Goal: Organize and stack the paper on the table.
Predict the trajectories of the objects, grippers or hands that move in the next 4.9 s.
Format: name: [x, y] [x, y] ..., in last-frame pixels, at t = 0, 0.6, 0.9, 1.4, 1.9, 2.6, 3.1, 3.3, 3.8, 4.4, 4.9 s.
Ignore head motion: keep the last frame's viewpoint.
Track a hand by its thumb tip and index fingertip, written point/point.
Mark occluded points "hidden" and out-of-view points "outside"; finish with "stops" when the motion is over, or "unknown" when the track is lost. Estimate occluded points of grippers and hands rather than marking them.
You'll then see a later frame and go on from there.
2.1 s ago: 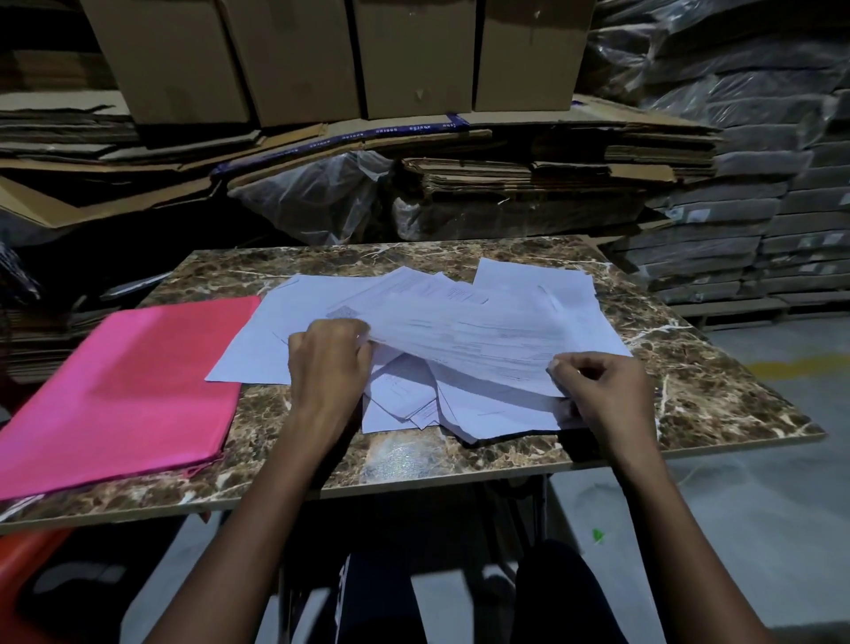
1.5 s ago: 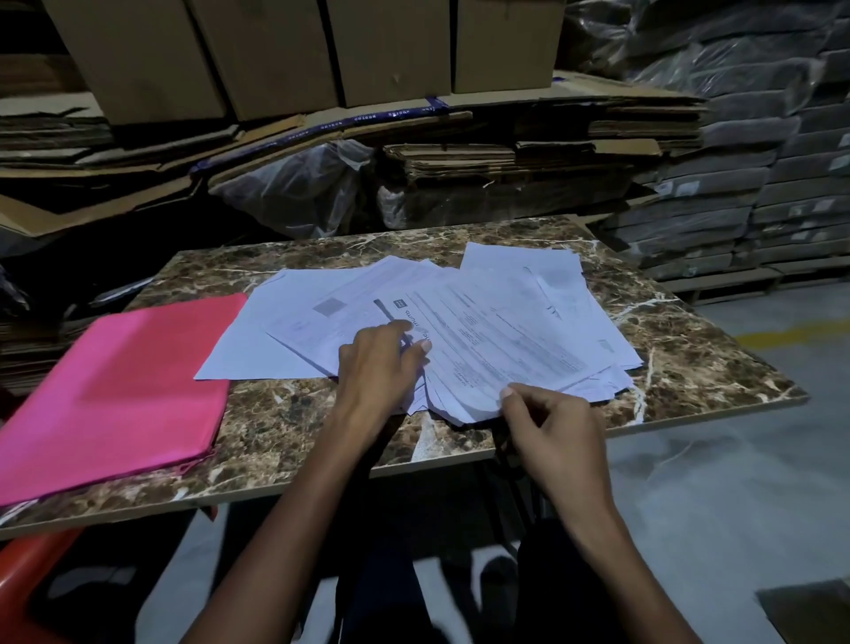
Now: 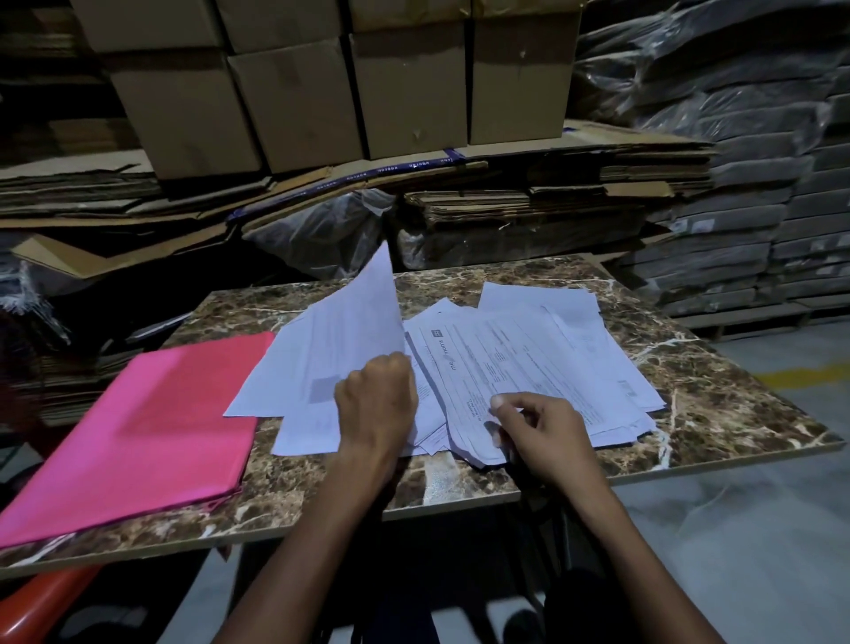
printed invoice with gray QR code: [348, 339] [464, 388] [493, 383] [523, 374] [518, 359] [488, 351] [474, 397] [469, 384] [482, 342] [492, 329] [526, 343]
left hand: [390, 391]/[396, 402] [507, 435]/[492, 459] [517, 430]/[508, 445] [430, 420]/[401, 385] [416, 437]/[392, 395] [379, 337]/[394, 335] [383, 322]/[412, 319] [392, 307]/[407, 293] [345, 305]/[359, 305] [452, 349]/[418, 304] [470, 369]/[461, 338]
right hand: [499, 397]/[494, 411] [535, 381]/[541, 391] [555, 392]/[563, 363] [588, 390]/[581, 373] [590, 384]/[583, 366] [567, 357]/[598, 323] [470, 333]/[466, 288] [482, 310]/[485, 304] [532, 267]/[542, 289] [562, 324]/[568, 308] [579, 344]/[580, 311]

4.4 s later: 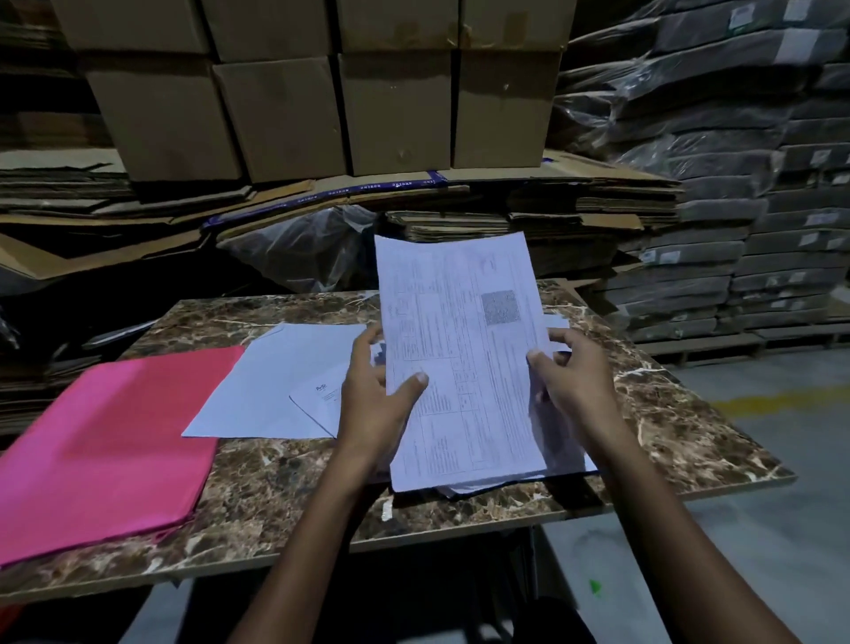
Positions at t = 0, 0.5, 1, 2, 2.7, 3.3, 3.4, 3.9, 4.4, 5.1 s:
printed invoice with gray QR code: [465, 361] [499, 374] [501, 400] [506, 409] stops
sheet with data tables and oval logos: [323, 396] [323, 396] [323, 396] [383, 405] [372, 396] [329, 401] [328, 403] [268, 391] [296, 370] [311, 343]
left hand: [426, 375]/[394, 327] [444, 394]/[436, 361] [451, 400]/[434, 390] [349, 385]/[340, 361] [332, 373]/[317, 381] [249, 377]/[240, 382] [243, 380]/[235, 384] [163, 402]/[174, 430] [191, 405]/[210, 454] [199, 388]/[229, 380]
right hand: [535, 352]/[541, 336] [552, 372]/[553, 340] [538, 384]/[535, 362] [423, 388]/[413, 367] [406, 409]/[399, 401] [424, 401]/[414, 401] [422, 401]/[414, 402] [380, 395]/[388, 408] [371, 385]/[395, 370] [390, 342]/[394, 371]

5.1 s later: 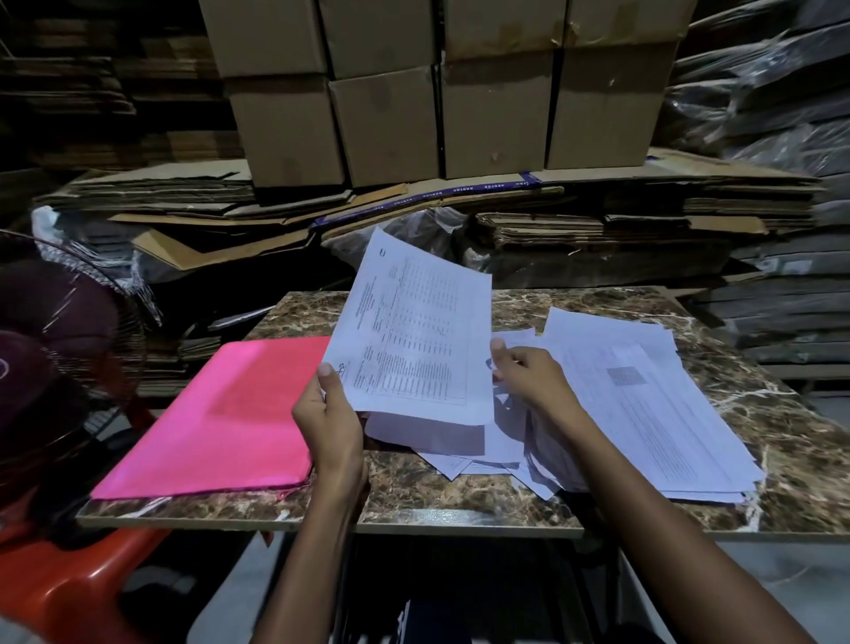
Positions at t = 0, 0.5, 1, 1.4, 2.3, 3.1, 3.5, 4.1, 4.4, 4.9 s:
sheet with data tables and oval logos: [418, 335] [514, 315] [611, 392] [601, 416] [626, 408] hidden hidden hidden hidden hidden
sheet with two small corner codes: [507, 405] [507, 405] [507, 405] [507, 405] [470, 337] [607, 409] [597, 413] [616, 414] stops
stamped invoice with gray QR code: hidden hidden hidden hidden [460, 392] [460, 392] [460, 392] [445, 407] [418, 397] [435, 395]
left hand: [323, 367]/[346, 363] [416, 381]/[421, 382] [560, 420]/[547, 444] [436, 405]/[385, 385] [380, 354]/[376, 353] [503, 399]/[491, 387] [418, 388]/[384, 370] [381, 390]/[362, 405] [345, 396]/[343, 408] [377, 413]/[376, 436]
right hand: [489, 339]/[488, 368] [572, 368]/[569, 367] [672, 406]/[687, 386] [672, 420]/[679, 386] [530, 374]/[537, 359] [670, 414]/[682, 390] [654, 413]/[660, 388] [484, 415]/[495, 399] [466, 420]/[490, 391] [526, 400]/[536, 370]

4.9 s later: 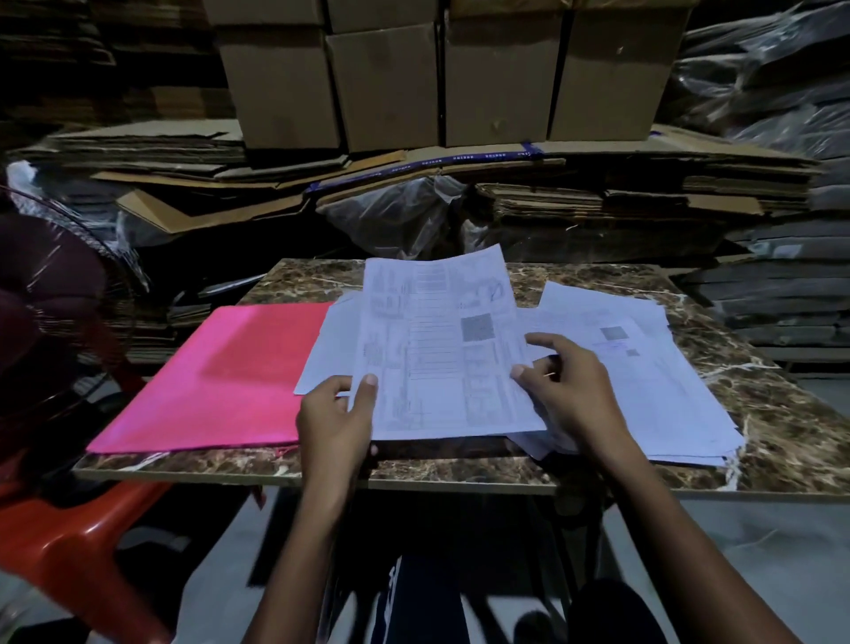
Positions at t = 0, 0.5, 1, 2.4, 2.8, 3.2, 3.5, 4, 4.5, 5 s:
stamped invoice with gray QR code: [441, 348] [622, 365] [624, 372] [624, 372] hidden hidden hidden hidden hidden hidden
sheet with bold QR code and blank back: [333, 343] [333, 343] [333, 343] [469, 326] [539, 392] [565, 338] [573, 316] [520, 386] [543, 376] [595, 373]
left hand: [376, 376]/[374, 398] [539, 386]/[522, 389] [435, 354]/[411, 351] [469, 411]/[473, 396] [493, 380]/[470, 369] [487, 368]/[452, 372] [495, 352]/[497, 363] [424, 355]/[432, 354] [455, 303]/[448, 293] [498, 336]/[479, 320]
right hand: [523, 366]/[534, 338] [683, 378]/[693, 367] [599, 359]/[618, 351] [512, 312]/[511, 319] [602, 358]/[603, 351] [634, 343]/[654, 336] [601, 366]/[636, 366] [616, 350]/[639, 337] [594, 357]/[611, 371] [643, 358]/[663, 350]

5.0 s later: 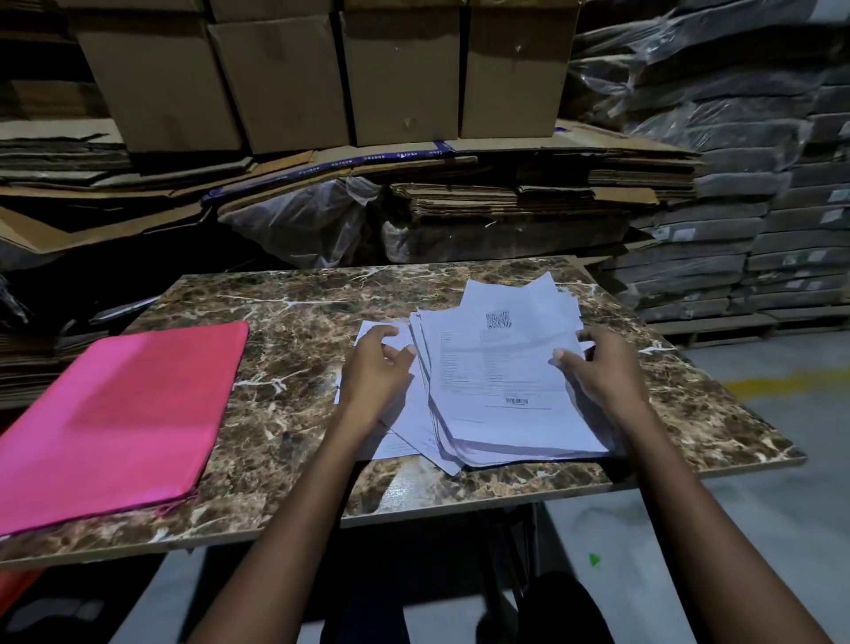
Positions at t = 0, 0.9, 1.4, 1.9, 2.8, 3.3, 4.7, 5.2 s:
lightly printed letter sheet: [414, 422] [406, 388] [365, 394] [347, 388] [266, 351] [268, 365] [517, 376] [509, 381]
left hand: [411, 346]/[391, 330] [390, 366]/[367, 365] [328, 351]/[304, 346] [306, 342]/[298, 348] [177, 357]/[177, 376] [216, 383]/[219, 397] [451, 402]/[419, 435] [371, 385]/[331, 370]
right hand: [553, 353]/[572, 343] [436, 419]/[438, 368] [422, 426]/[432, 413] [425, 419]/[419, 398] [402, 381]/[406, 367] [380, 367]/[384, 369] [552, 375]/[568, 343] [454, 400]/[458, 362]

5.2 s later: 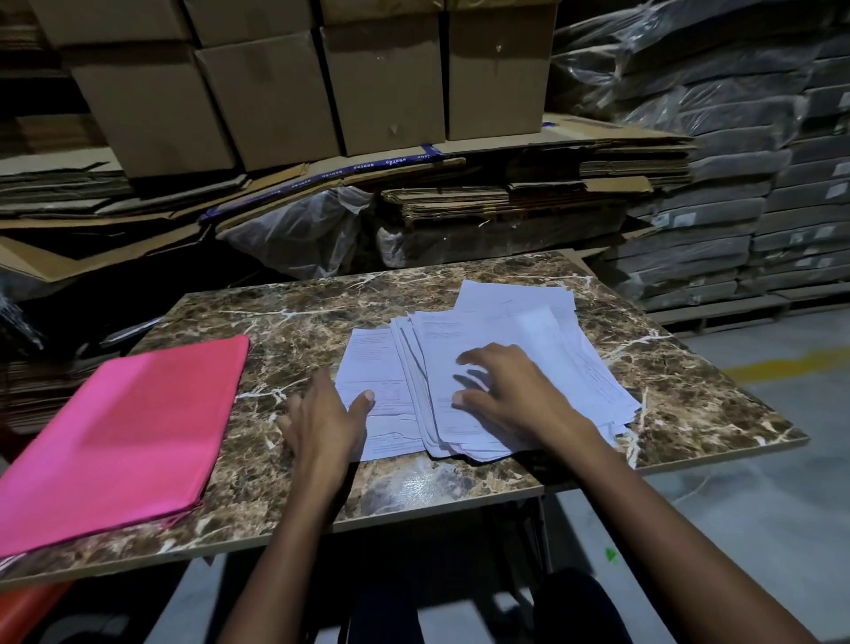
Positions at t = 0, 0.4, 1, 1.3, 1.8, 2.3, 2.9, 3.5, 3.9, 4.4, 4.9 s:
signed invoice with corner code: [375, 372] [370, 367] [333, 368] [284, 378] [261, 393] [202, 480] [249, 501] [349, 470] [390, 423] [473, 354] [492, 341]
left hand: [367, 390]/[327, 378] [354, 377]/[315, 357] [267, 372]/[254, 359] [189, 392]/[178, 374] [211, 389]/[193, 384] [256, 514]/[248, 492] [207, 527]/[247, 505] [287, 523]/[271, 497] [333, 474]/[312, 450] [394, 404]/[390, 402] [427, 368]/[425, 392]
right hand: [447, 400]/[451, 363] [410, 438]/[411, 410] [421, 429]/[413, 407] [419, 427]/[411, 407] [378, 419]/[385, 399] [318, 435]/[333, 431] [358, 460]/[361, 467] [449, 453]/[435, 423] [468, 435]/[481, 372] [549, 384]/[563, 333] [555, 350]/[557, 330]

